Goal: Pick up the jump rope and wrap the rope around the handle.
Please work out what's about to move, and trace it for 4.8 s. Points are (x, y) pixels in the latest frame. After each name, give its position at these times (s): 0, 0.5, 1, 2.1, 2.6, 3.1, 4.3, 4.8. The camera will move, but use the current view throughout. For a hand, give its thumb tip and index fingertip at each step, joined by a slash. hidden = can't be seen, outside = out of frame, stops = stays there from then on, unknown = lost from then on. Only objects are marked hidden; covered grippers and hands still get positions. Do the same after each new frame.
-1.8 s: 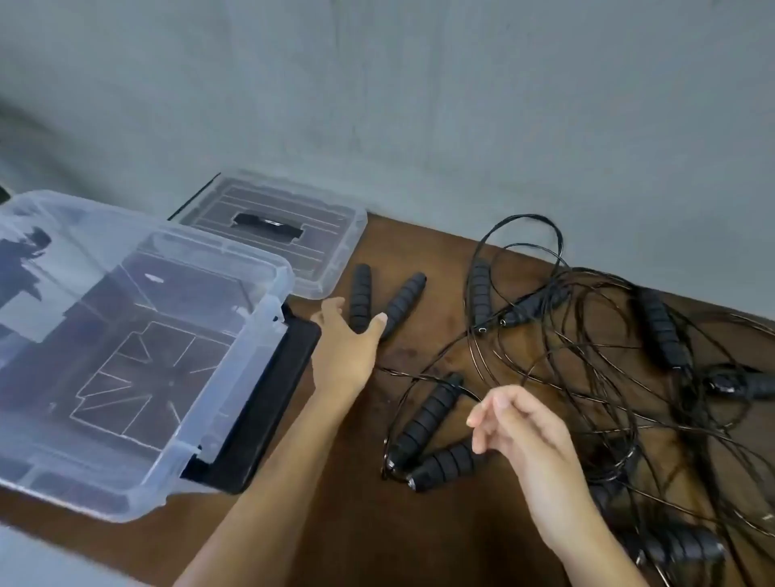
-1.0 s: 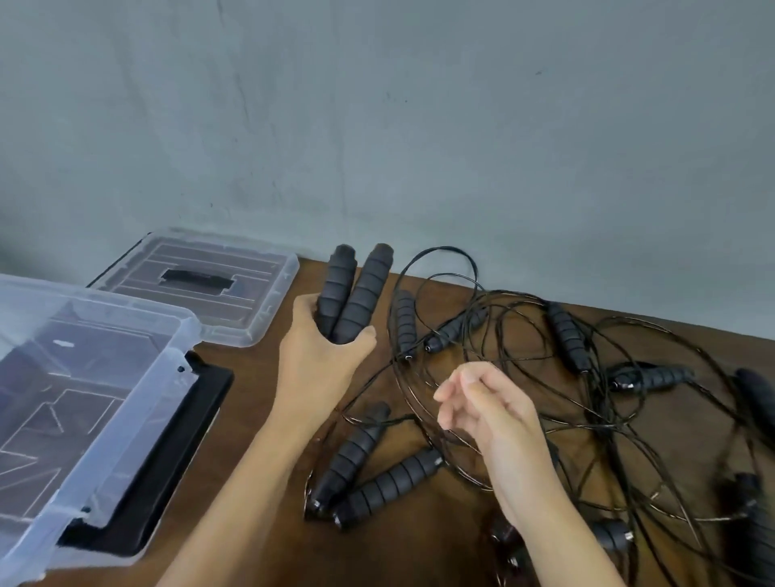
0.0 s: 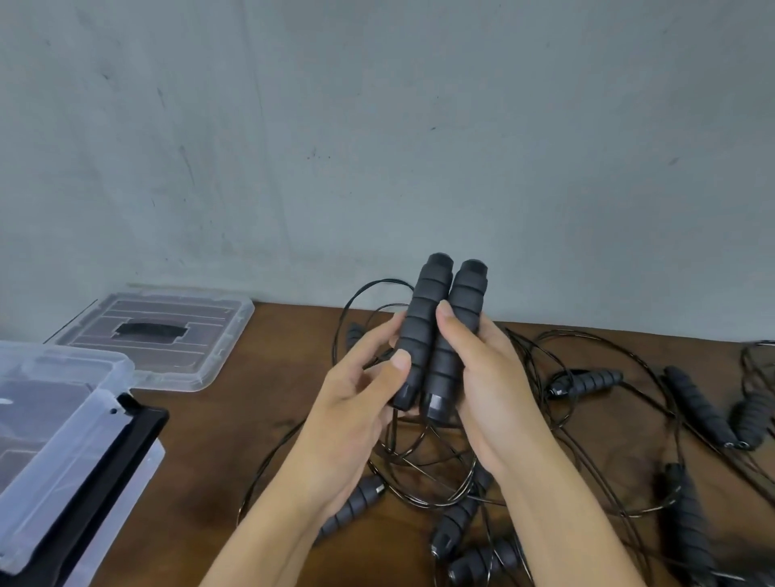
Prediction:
black jump rope with foam handles: (440, 335) (413, 329) (422, 320) (300, 195) (283, 201) (357, 249) (524, 356) (420, 294)
left hand: (408, 360)/(413, 318) (433, 355)/(458, 386) (455, 346)/(475, 360) (347, 216)/(371, 235) (328, 228)/(343, 243) (387, 267)/(405, 292) (519, 440)/(514, 421) (460, 350)/(464, 336)
right hand: (437, 308)/(423, 303) (401, 305)/(394, 303) (406, 293)/(398, 299) (364, 410)/(360, 434) (452, 297)/(469, 312) (439, 233)/(457, 218) (419, 308)/(432, 307) (450, 323)/(461, 335)

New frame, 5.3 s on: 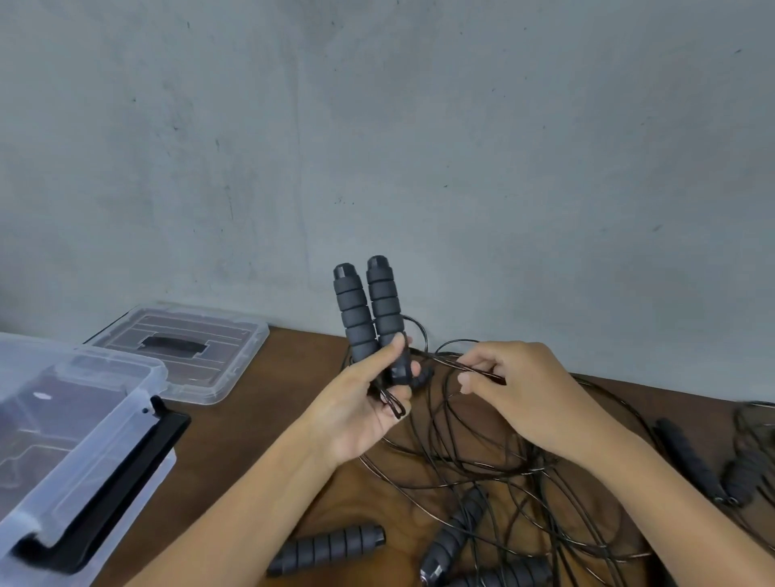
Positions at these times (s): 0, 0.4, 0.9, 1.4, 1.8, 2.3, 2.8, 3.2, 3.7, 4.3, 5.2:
black jump rope with foam handles: (372, 324) (381, 333) (407, 341) (439, 362) (466, 370) (439, 342) (401, 345) (407, 367) (471, 419) (498, 473) (404, 382)
left hand: (410, 345)/(415, 347) (406, 337)/(417, 358) (414, 333)/(424, 371) (469, 365)/(446, 379) (471, 403)/(450, 413) (447, 371)/(440, 396) (416, 350)/(424, 372) (418, 374)/(415, 398) (479, 446)/(433, 440) (491, 506)/(455, 478) (420, 388)/(420, 412)
right hand: (461, 373)/(449, 372) (424, 377)/(443, 381) (420, 331)/(412, 338) (387, 327)/(386, 337) (412, 325)/(427, 317) (470, 335)/(485, 345) (452, 364)/(444, 375) (477, 407)/(468, 414) (519, 417)/(495, 396) (550, 408)/(541, 430) (505, 391)/(497, 403)

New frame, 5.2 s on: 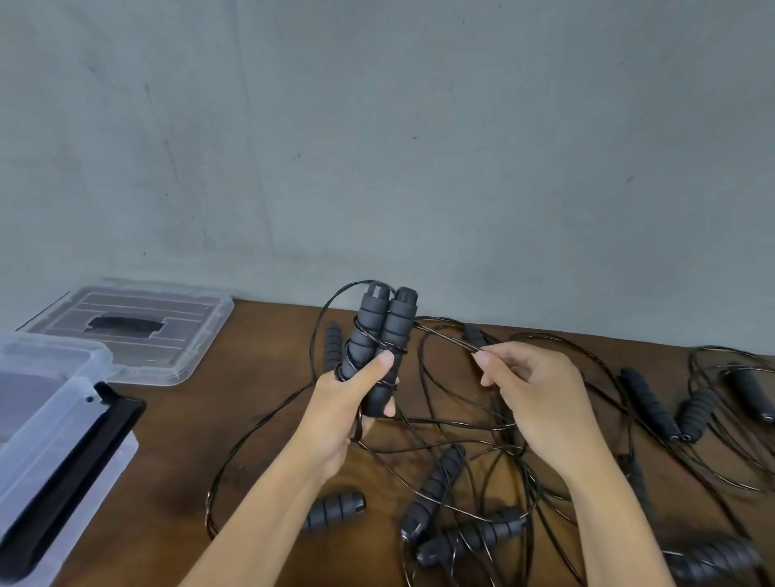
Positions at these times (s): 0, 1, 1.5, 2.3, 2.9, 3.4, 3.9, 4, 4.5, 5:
black jump rope with foam handles: (377, 350) (429, 375) (405, 386) (366, 351) (369, 329) (385, 340) (431, 384) (435, 388) (447, 356) (391, 317)
left hand: (393, 355)/(394, 379) (427, 403)/(391, 399) (397, 428)/(381, 421) (380, 358)/(399, 383) (392, 341)/(389, 358) (418, 369)/(364, 374) (431, 428)/(419, 367) (431, 436)/(422, 374) (429, 423)/(419, 396) (395, 338)/(403, 350)
right hand: (481, 353)/(473, 366) (494, 340)/(467, 337) (452, 311)/(442, 329) (429, 349)/(406, 342) (418, 349)/(395, 328) (450, 330)/(417, 332) (410, 331)/(399, 343) (408, 334)/(394, 343) (403, 344)/(414, 347) (405, 330)/(414, 361)

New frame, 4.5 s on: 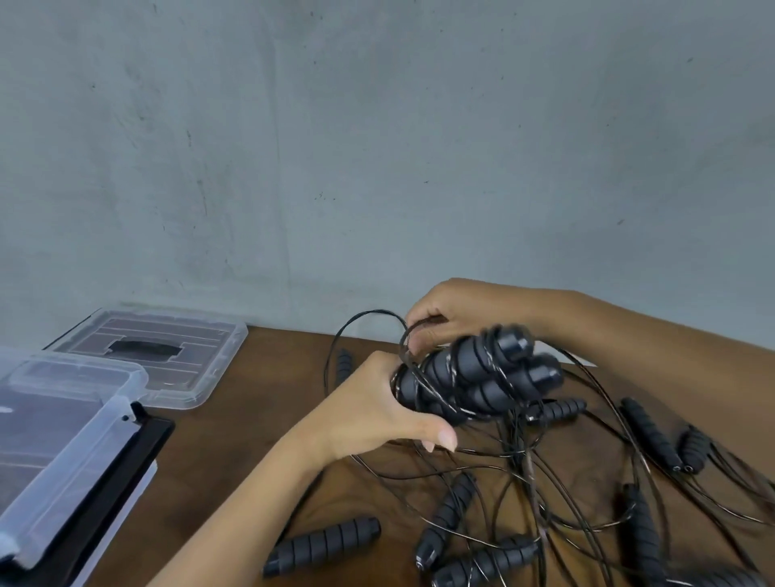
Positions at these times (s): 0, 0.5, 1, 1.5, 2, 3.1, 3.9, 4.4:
black jump rope with foam handles: (466, 380) (415, 344) (357, 310) (358, 315) (376, 311) (370, 335) (422, 332) (429, 377)
left hand: (454, 441)/(442, 417) (425, 362)/(426, 374) (377, 324)/(382, 343) (371, 327)/(389, 348) (398, 350)/(420, 351) (393, 357)/(441, 374) (381, 327)/(426, 346) (350, 320)/(435, 361)
right hand: (423, 370)/(434, 372) (425, 356)/(433, 386) (421, 353)/(410, 391) (402, 375)/(378, 404) (428, 363)/(404, 392) (401, 382)/(402, 372) (461, 374)/(455, 393) (495, 367)/(483, 368)

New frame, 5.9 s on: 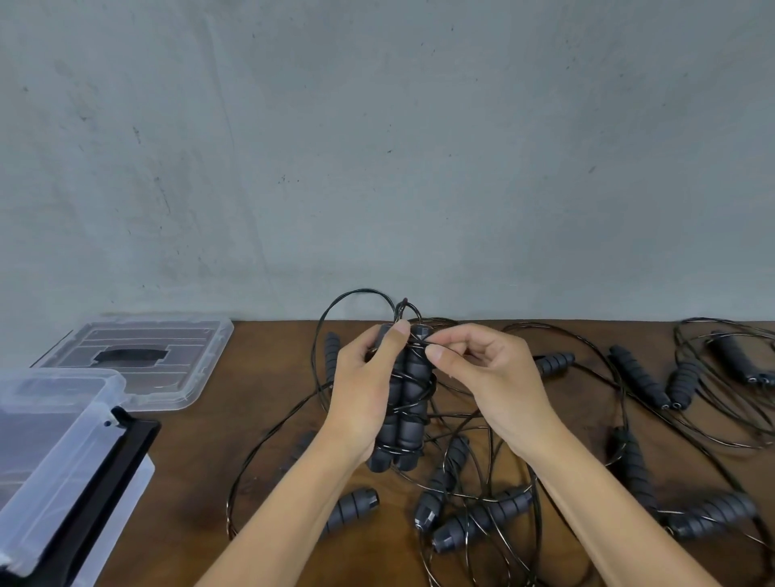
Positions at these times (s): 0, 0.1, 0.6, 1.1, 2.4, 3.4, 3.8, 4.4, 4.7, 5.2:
black jump rope with foam handles: (401, 397) (401, 397) (402, 413) (387, 417) (275, 487) (267, 434) (262, 426) (280, 401) (264, 421) (258, 435)
left hand: (404, 322)/(417, 345) (403, 319)/(415, 343) (424, 346)/(425, 357) (404, 348)/(402, 360) (340, 463)/(345, 391) (271, 349)/(290, 391) (267, 346)/(283, 373) (282, 375)/(283, 361) (268, 365)/(269, 376) (269, 357)/(278, 378)
right hand: (430, 351)/(428, 343) (429, 353)/(423, 346) (432, 355)/(418, 357) (426, 359)/(428, 335) (337, 374)/(321, 382) (306, 365)/(297, 370) (289, 366)/(295, 336) (321, 343)/(321, 384) (329, 356)/(318, 372) (340, 322)/(324, 298)

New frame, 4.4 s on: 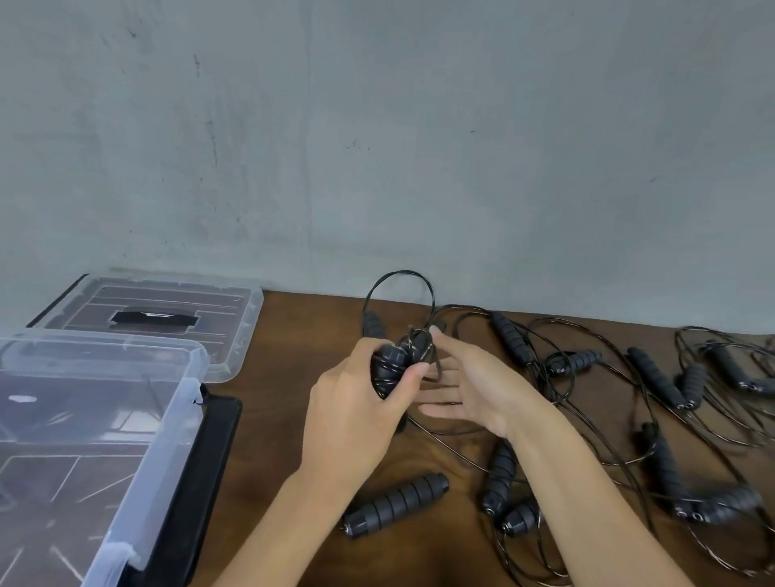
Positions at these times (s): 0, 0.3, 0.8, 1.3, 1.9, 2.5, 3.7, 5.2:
black jump rope with foam handles: (390, 387) (373, 408) (384, 423) (388, 420) (389, 416) (388, 430) (397, 450) (401, 444)
left hand: (424, 365)/(398, 347) (391, 351)/(383, 362) (392, 343)/(397, 365) (408, 355)/(403, 372) (417, 365)/(405, 381) (402, 363)/(404, 322) (436, 378)/(443, 340) (443, 365)/(445, 332)
right hand: (426, 331)/(412, 370) (432, 344)/(418, 359) (469, 313)/(458, 286) (470, 311)/(465, 343) (474, 324)/(452, 328) (449, 365)/(408, 313) (447, 380)/(420, 303) (457, 350)/(441, 287)

